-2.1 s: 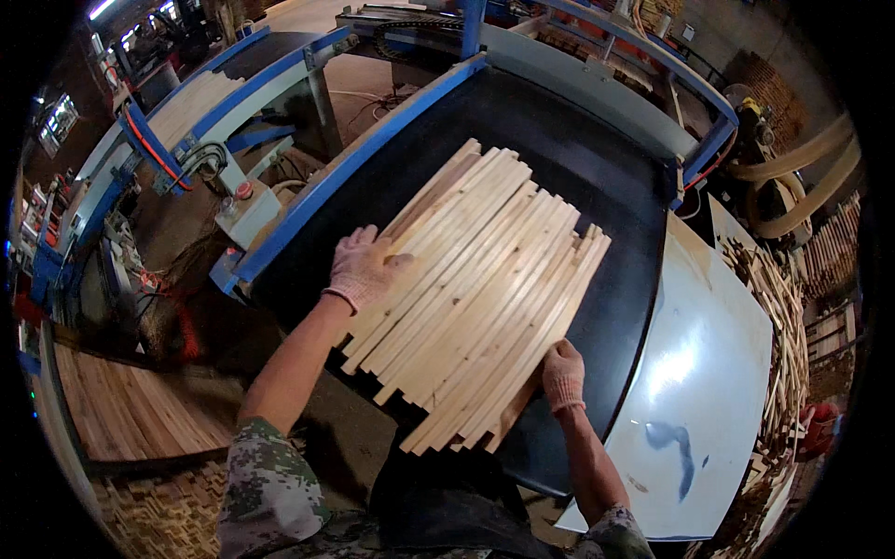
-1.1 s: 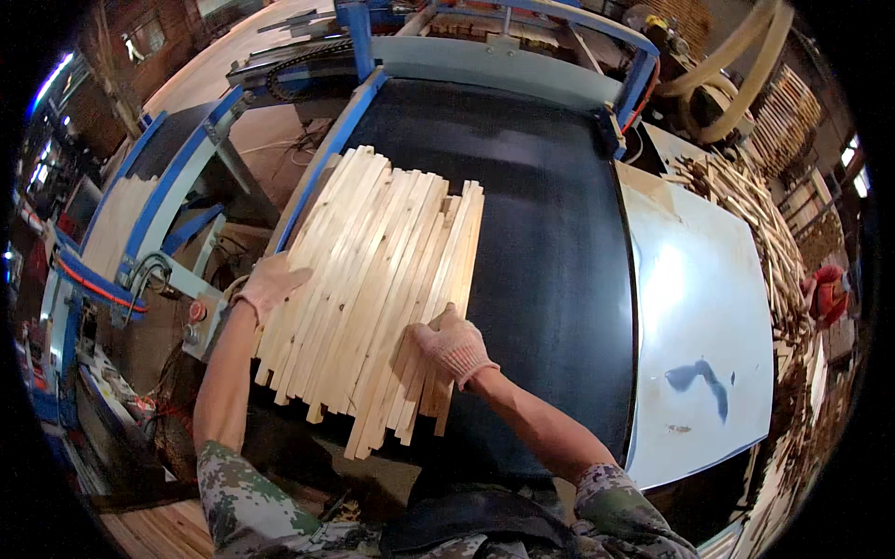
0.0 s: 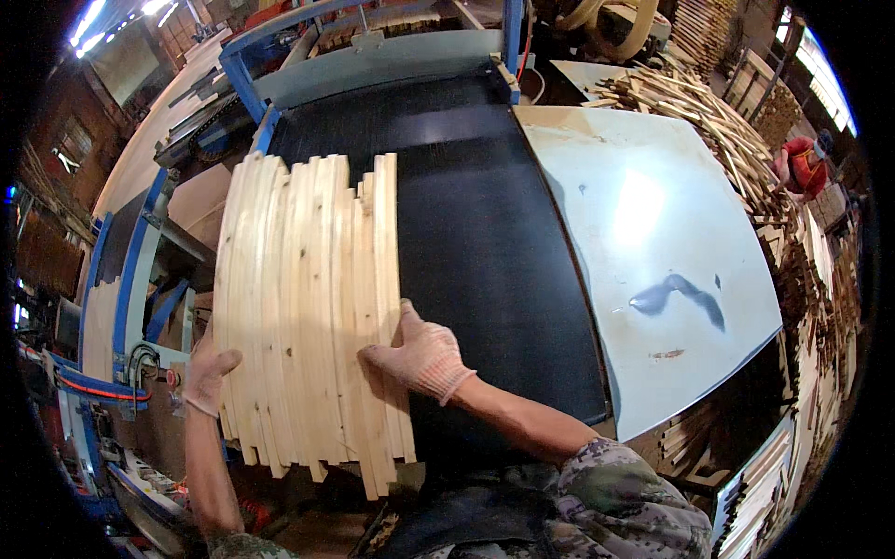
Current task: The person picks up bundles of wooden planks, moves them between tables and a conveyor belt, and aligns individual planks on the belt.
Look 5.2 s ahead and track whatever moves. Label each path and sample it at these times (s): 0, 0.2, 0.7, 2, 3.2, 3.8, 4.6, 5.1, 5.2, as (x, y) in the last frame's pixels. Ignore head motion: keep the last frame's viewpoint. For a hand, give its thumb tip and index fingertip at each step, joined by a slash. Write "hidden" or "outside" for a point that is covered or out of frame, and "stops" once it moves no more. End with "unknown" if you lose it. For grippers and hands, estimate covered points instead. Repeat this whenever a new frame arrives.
bundle of pale wooden planks: (310, 314) (371, 296) (508, 298) (415, 257) hidden hidden hidden hidden hidden
left hand: (240, 355)/(236, 307) (293, 325)/(291, 281) (459, 306)/(439, 268) (375, 261)/(357, 235) (634, 462)/(631, 450) (710, 398)/(701, 391) (775, 320)/(767, 315) (800, 248)/(791, 235) (799, 247)/(790, 233)
right hand: (369, 351)/(410, 309) (440, 330)/(466, 299) (568, 312)/(581, 305) (502, 350)/(524, 319) (550, 486)/(545, 486) (622, 455)/(619, 457) (769, 360)/(766, 361) (812, 303)/(807, 305) (812, 296)/(807, 297)

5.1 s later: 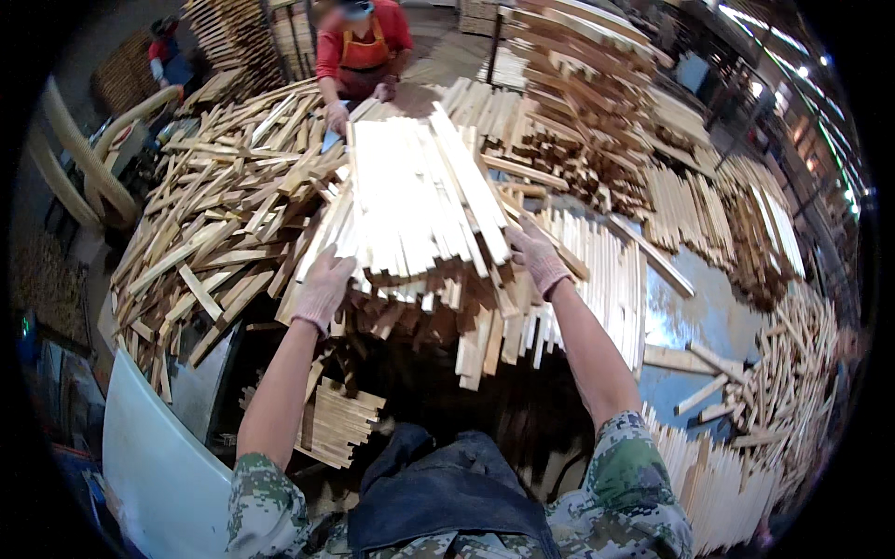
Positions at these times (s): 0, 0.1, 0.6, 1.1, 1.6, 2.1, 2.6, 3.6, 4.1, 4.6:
stack of pinkish wooden planks: (417, 196) (405, 200) (401, 208) (406, 223) (398, 230) (396, 223) (391, 222) (396, 262) (400, 267) (376, 278)
left hand: (352, 258)/(335, 249) (360, 245)/(340, 238) (368, 246)/(346, 246) (332, 251)/(320, 249) (303, 237)/(302, 233) (331, 240)/(325, 235) (341, 247)/(338, 236) (335, 294)/(339, 293) (342, 304)/(347, 296) (328, 335)/(320, 302)
right hand: (509, 229)/(513, 223) (495, 220)/(501, 215) (463, 240)/(477, 228) (449, 275)/(469, 265) (463, 265)/(470, 249) (472, 258)/(472, 239) (480, 235)/(466, 230) (468, 282)/(473, 271) (458, 283)/(473, 267) (468, 303)/(468, 273)

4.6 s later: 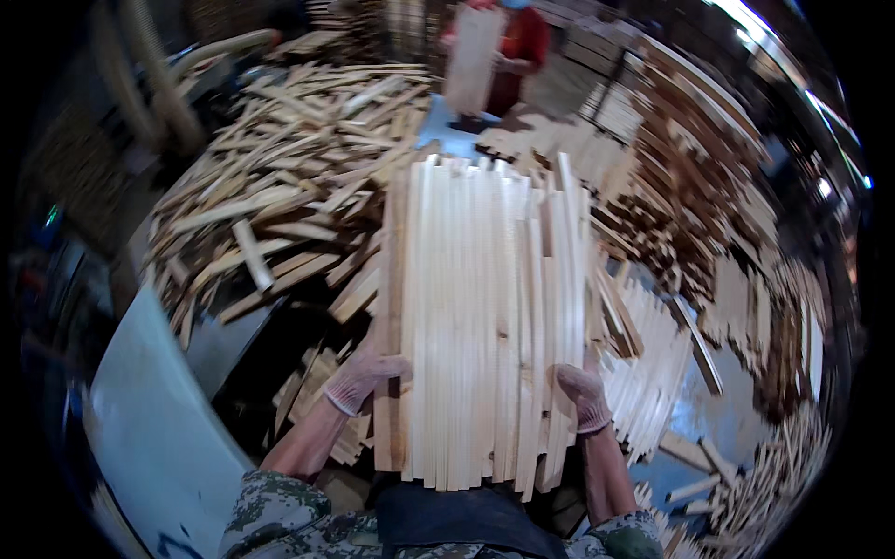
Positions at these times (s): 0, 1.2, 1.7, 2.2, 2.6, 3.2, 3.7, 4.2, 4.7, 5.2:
stack of pinkish wooden planks: (482, 321) (218, 547) (169, 516) (157, 509) stops
left hand: (410, 360)/(404, 317) outside/(208, 551) (158, 537)/(157, 518) (144, 522)/(152, 515) (147, 522)/(144, 510) (159, 539)/(145, 522) outside/(173, 555) outside outside outside/(171, 556)
right hand: (557, 367)/(560, 334) (236, 531)/(238, 528) (177, 489)/(178, 483) (157, 490)/(159, 475) (156, 498)/(180, 485) (160, 496)/(178, 491) (161, 481)/(177, 469) stops

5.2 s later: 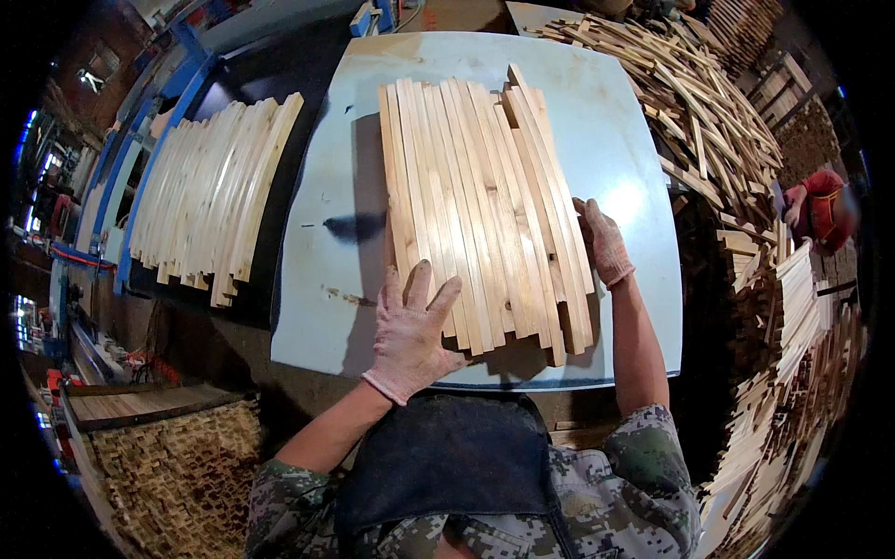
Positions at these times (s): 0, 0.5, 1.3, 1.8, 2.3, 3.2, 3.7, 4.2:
stack of pinkish wooden planks: (482, 212) (480, 214) (490, 209) (483, 206) (475, 207) (482, 204) (471, 203) (465, 200)
small bunch of wooden planks: hidden (409, 205) (401, 195) (377, 201) (292, 190) (277, 189) (273, 169) (260, 179)
single brown wooden plank: hidden hidden hidden (385, 208) (297, 210) (337, 211) (376, 214) (376, 214)
left hand: (456, 351)/(456, 282) (456, 341)/(467, 289) (441, 271)/(411, 239) (393, 231)/(354, 179) (308, 233)/(283, 202) (345, 229)/(336, 225) (292, 212)/(268, 185) (297, 180)/(275, 166)
right hand: (591, 200)/(570, 205) (591, 199)/(571, 202) (591, 200)/(571, 200) (590, 200)/(572, 203) (594, 202)/(574, 204) (593, 205)/(579, 204) (594, 201)/(579, 202) (628, 213)/(627, 209)

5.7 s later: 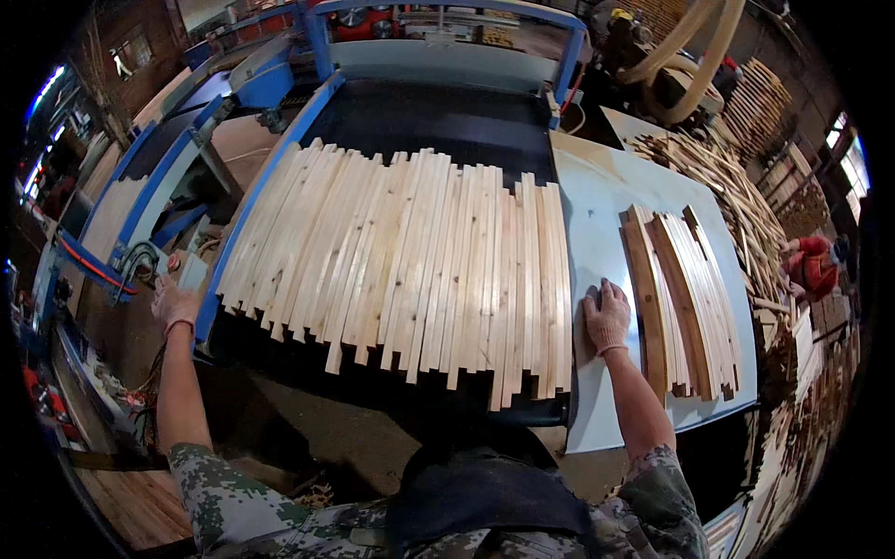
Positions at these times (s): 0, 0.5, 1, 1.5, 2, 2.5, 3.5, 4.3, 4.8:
stack of pinkish wooden planks: (682, 300) (682, 300) (682, 300) (685, 312) (670, 313) (666, 311) (658, 301) (644, 305) (628, 310)
single brown wooden plank: (646, 300) (646, 300) (646, 300) (646, 300) (649, 322) (646, 322) hidden hidden hidden
left hand: (191, 286)/(164, 270) (302, 354)/(322, 350) (431, 413)/(444, 413) (562, 390)/(559, 373) (653, 356)/(624, 318) (645, 347)/(627, 331) (692, 321)/(662, 299) (641, 319)/(619, 289) (588, 323)/(567, 300)
right hand: (591, 298)/(607, 282) (579, 289)/(598, 271) (576, 299)/(592, 282) (674, 334)/(699, 312) (723, 318)/(734, 305) (715, 318)/(716, 317) (707, 295)/(712, 306) (670, 306)/(672, 315) (627, 324)/(632, 324)

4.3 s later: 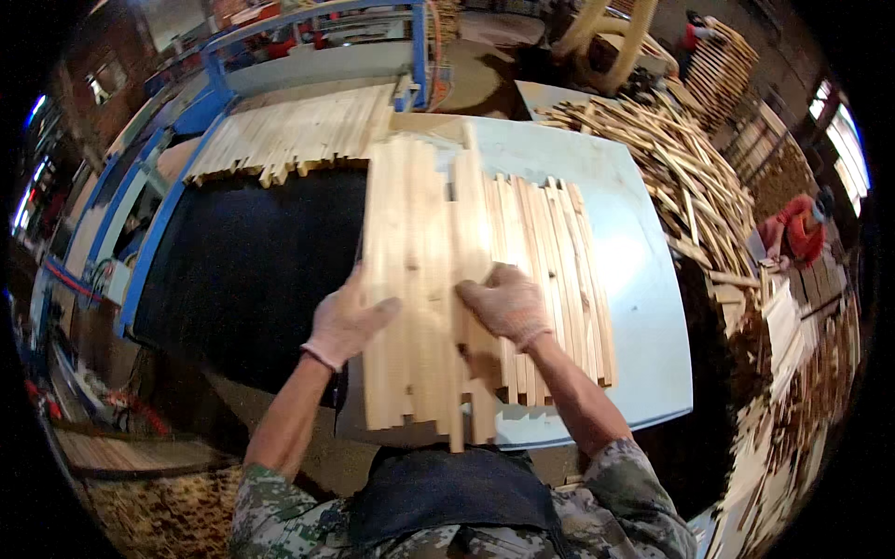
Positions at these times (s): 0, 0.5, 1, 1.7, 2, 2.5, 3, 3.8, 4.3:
stack of pinkish wooden planks: (468, 286) (469, 293) (471, 293) (484, 297) (484, 287) (470, 266) (484, 260) (519, 293) (519, 293)
left hand: (404, 301)/(387, 267) (376, 305)/(367, 283) (385, 295)/(376, 274) (386, 278)/(381, 260) (373, 270)/(369, 253) (365, 257)/(353, 235) (383, 245)/(367, 224) (523, 539)/(532, 524) outside
right hand: (469, 286)/(491, 298) (430, 308)/(451, 309) (424, 310)/(454, 292) (594, 308)/(610, 312) (588, 322)/(603, 317) (614, 425)/(628, 418) (449, 513)/(447, 514) outside outside

